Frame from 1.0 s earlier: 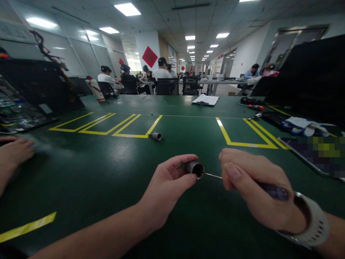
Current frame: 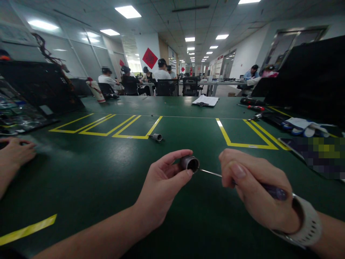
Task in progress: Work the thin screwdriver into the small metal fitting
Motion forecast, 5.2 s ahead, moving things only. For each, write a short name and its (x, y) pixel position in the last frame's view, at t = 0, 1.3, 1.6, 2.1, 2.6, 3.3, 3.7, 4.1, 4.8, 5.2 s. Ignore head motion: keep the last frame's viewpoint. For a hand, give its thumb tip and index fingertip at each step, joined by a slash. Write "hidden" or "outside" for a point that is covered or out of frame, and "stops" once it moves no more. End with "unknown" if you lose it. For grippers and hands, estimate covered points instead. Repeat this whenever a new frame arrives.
small cylindrical metal fitting: (190, 164) (185, 158) (184, 158) (181, 162) (182, 163) (179, 161) (178, 159) (179, 160) (181, 157) (183, 160)
thin screwdriver with purple handle: (242, 182) (219, 193) (220, 195) (215, 202) (214, 204) (231, 190) (206, 157) (205, 158) (216, 157) (222, 174)
left hand: (196, 171)/(192, 153) (191, 164)/(186, 148) (188, 163)/(185, 149) (187, 162)/(184, 153) (187, 162)/(185, 153) (185, 160)/(183, 152) (183, 157)/(181, 150) (185, 159)/(182, 151) (185, 160)/(181, 151) (187, 161)/(185, 152)
right hand: (234, 166)/(232, 192) (219, 196)/(209, 203) (214, 196)/(208, 204) (202, 207)/(205, 211) (201, 207)/(205, 212) (220, 188)/(219, 202) (204, 148)/(205, 158) (201, 152)/(200, 161) (211, 149)/(211, 163) (216, 169)/(213, 184)

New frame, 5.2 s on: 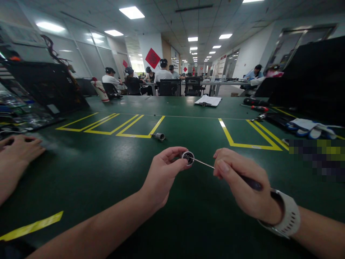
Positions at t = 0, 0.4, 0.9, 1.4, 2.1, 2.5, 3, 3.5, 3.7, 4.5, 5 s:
small cylindrical metal fitting: (188, 158) (187, 163) (187, 164) (195, 170) (214, 199) (198, 168) (188, 159) (191, 163) (192, 164) (190, 166) (190, 166)
thin screwdriver with purple handle: (226, 172) (225, 180) (223, 190) (213, 152) (206, 156) (216, 156) (235, 156) (225, 185) (224, 191) (222, 202) (224, 203)
left hand: (191, 159)/(189, 150) (193, 160)/(192, 153) (192, 161)/(193, 154) (203, 182)/(200, 163) (218, 225)/(225, 193) (205, 181)/(200, 163) (189, 161)/(192, 152) (194, 164)/(196, 154) (194, 166)/(197, 154) (190, 163)/(197, 155) (191, 163)/(197, 154)
right hand: (221, 167)/(218, 181) (218, 173)/(213, 188) (212, 184)/(211, 198) (210, 148)/(212, 157) (203, 152)/(203, 160) (210, 158)/(214, 168) (232, 151)/(232, 164) (219, 183)/(216, 197) (217, 189)/(212, 201) (215, 201)/(211, 210) (214, 203)/(213, 211)

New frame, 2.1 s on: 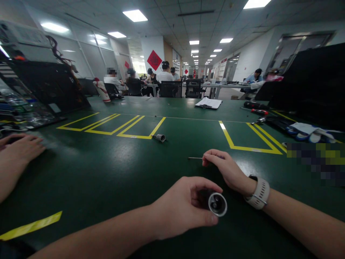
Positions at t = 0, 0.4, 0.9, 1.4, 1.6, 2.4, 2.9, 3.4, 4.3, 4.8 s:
small cylindrical metal fitting: (215, 202) (199, 170) (189, 161) (192, 165) (193, 166) (191, 168) (191, 168) (191, 169) (188, 145) (189, 149)
thin screwdriver with purple handle: (206, 158) (217, 158) (236, 159) (226, 188) (225, 194) (224, 205) (225, 205) (222, 204) (215, 151) (211, 160)
left hand: (219, 228)/(226, 196) (207, 183)/(201, 165) (191, 163)/(193, 154) (195, 167)/(197, 156) (196, 168)/(198, 156) (191, 165)/(198, 157) (192, 165)/(198, 156) (193, 166)/(199, 159) (195, 151)/(191, 142) (196, 154)/(192, 152)
right hand: (204, 155)/(204, 162) (211, 161)/(215, 171) (234, 154)/(234, 167) (220, 186)/(218, 200) (218, 191)/(214, 203) (217, 204)/(212, 213) (216, 206)/(214, 214) (215, 206)/(211, 212) (214, 149)/(212, 152) (206, 161)/(202, 162)

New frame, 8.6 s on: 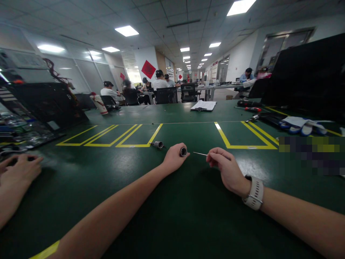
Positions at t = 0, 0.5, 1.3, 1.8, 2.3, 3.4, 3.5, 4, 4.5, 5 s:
small cylindrical metal fitting: (183, 151) (184, 153) (185, 155) (187, 157) (187, 157) (188, 158) (186, 157) stops
thin screwdriver with purple handle: (210, 156) (205, 161) (205, 160) (206, 159) (202, 166) (206, 158) (205, 157) (205, 160) (204, 157) (205, 157)
left hand: (189, 154)/(186, 153) (190, 156)/(187, 155) (191, 158)/(188, 157) (192, 160)/(190, 159) (191, 160)/(189, 159) (193, 161)/(190, 160) (192, 160)/(189, 159) stops
right hand: (209, 154)/(208, 158) (201, 161)/(197, 164) (201, 160)/(197, 163) (203, 158)/(200, 162) (199, 168)/(196, 171) (206, 155)/(205, 159) (207, 154)/(204, 157) (200, 162)/(198, 166) (205, 154)/(203, 157) (205, 154)/(204, 157)

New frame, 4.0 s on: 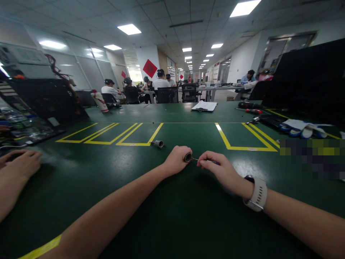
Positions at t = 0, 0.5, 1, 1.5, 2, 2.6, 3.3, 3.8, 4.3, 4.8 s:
thin screwdriver with purple handle: (206, 160) (206, 157) (206, 157) (208, 157) (211, 159) (217, 158) (217, 160) (216, 158) (208, 163) (207, 159)
left hand: (191, 159)/(190, 159) (192, 157)/(189, 157) (193, 158)/(189, 157) (191, 156)/(188, 156) (191, 157)/(188, 156) (193, 158)/(188, 157) (194, 160)/(189, 158) (197, 170)/(198, 167) (196, 163)/(193, 160) (193, 160)/(190, 159)
right hand: (202, 162)/(199, 166) (206, 155)/(204, 157) (207, 154)/(205, 157) (210, 153)/(210, 156) (213, 155)/(212, 159) (217, 154)/(218, 159) (215, 157)/(217, 163) (214, 157)/(216, 162) (203, 163)/(201, 169) (205, 156)/(204, 161)

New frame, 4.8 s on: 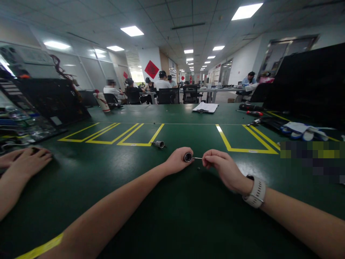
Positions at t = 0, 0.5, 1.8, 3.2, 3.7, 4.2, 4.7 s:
small cylindrical metal fitting: (188, 157) (188, 158) (187, 156) (190, 168) (180, 168) (168, 166) (160, 162)
thin screwdriver with purple handle: (208, 160) (207, 161) (208, 158) (203, 159) (190, 165) (180, 161) (166, 160)
left hand: (193, 161)/(191, 159) (190, 161)/(191, 160) (189, 160)/(190, 159) (196, 170)/(197, 167) (169, 135)/(169, 137) (172, 147)/(170, 142) (169, 145)/(167, 147)
right hand: (206, 157)/(205, 162) (203, 161)/(201, 166) (211, 154)/(211, 157) (198, 164)/(195, 159) (183, 178)/(180, 169) (168, 181)/(175, 166) (154, 174)/(161, 160)

